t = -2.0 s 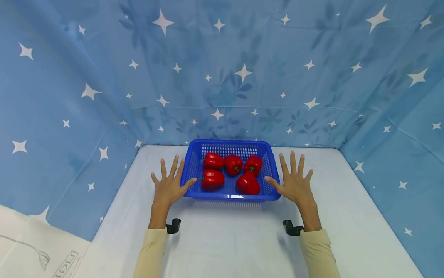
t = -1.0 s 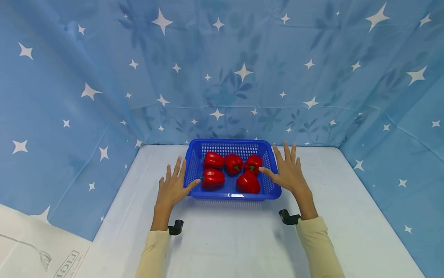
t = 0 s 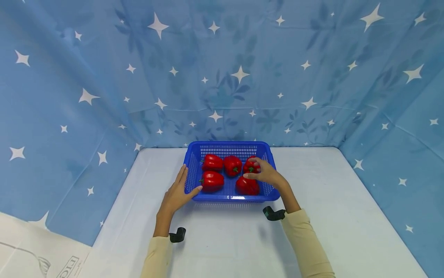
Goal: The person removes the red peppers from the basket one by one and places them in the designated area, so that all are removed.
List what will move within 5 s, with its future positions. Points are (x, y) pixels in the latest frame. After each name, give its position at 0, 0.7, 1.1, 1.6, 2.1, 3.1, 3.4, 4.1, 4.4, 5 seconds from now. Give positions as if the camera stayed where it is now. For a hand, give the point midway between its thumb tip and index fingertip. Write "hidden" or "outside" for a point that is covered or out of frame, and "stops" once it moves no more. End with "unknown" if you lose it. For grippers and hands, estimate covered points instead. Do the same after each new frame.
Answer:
red bell pepper: (247, 185) (247, 184) (247, 184) (247, 184) (247, 184) (253, 174) (260, 168) (278, 161) (287, 160) (293, 168)
right hand: (250, 168) (249, 178) (248, 179) (249, 181) (250, 181) (257, 169) (263, 163) (285, 157) (294, 156) (300, 166)

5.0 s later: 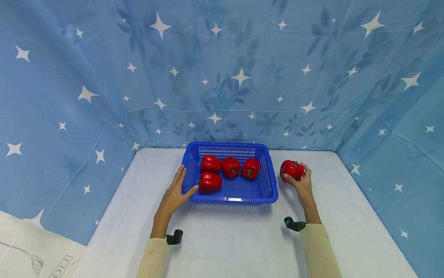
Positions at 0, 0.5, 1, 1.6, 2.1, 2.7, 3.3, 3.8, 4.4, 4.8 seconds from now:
right hand: (298, 169) (295, 171) (295, 170) (295, 170) (297, 172) (311, 169) (319, 155) (282, 144) (252, 153) (252, 159)

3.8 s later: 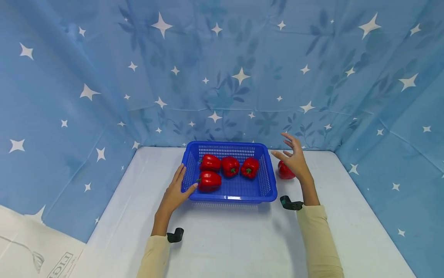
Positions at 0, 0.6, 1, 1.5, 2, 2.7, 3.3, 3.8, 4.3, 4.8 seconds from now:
right hand: (282, 143) (252, 152) (251, 158) (250, 162) (250, 164) stops

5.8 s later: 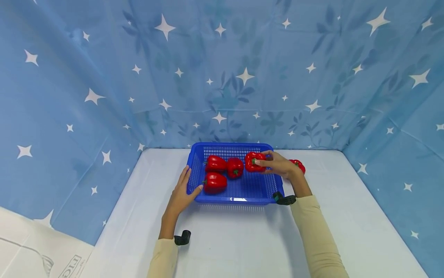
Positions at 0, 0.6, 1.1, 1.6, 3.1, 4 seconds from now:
red bell pepper: (255, 162) (271, 151) (302, 141) (321, 151) (314, 170) (314, 171)
right hand: (261, 158) (276, 147) (307, 139) (329, 148) (324, 167) (322, 166)

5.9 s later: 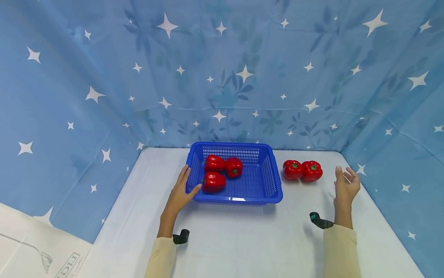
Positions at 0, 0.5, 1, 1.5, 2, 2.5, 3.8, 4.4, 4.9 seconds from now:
red bell pepper: (234, 168) (234, 168) (234, 168) (234, 168) (234, 168) (234, 167) (237, 168) (242, 163) (242, 160)
right hand: (348, 167) (319, 143) (272, 143) (248, 153) (240, 161) (235, 164) (235, 165) (242, 158) (244, 155)

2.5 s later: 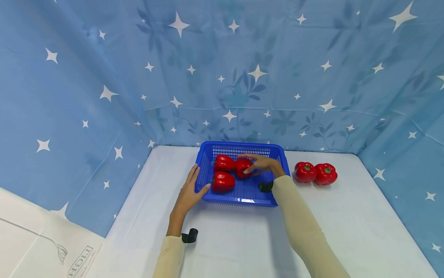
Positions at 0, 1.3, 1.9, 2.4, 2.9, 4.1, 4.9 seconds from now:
red bell pepper: (244, 168) (247, 169) (252, 164) (253, 161) (254, 160) (274, 151) (314, 166)
right hand: (245, 164) (245, 165) (252, 159) (254, 155) (256, 154) (277, 150) (317, 163)

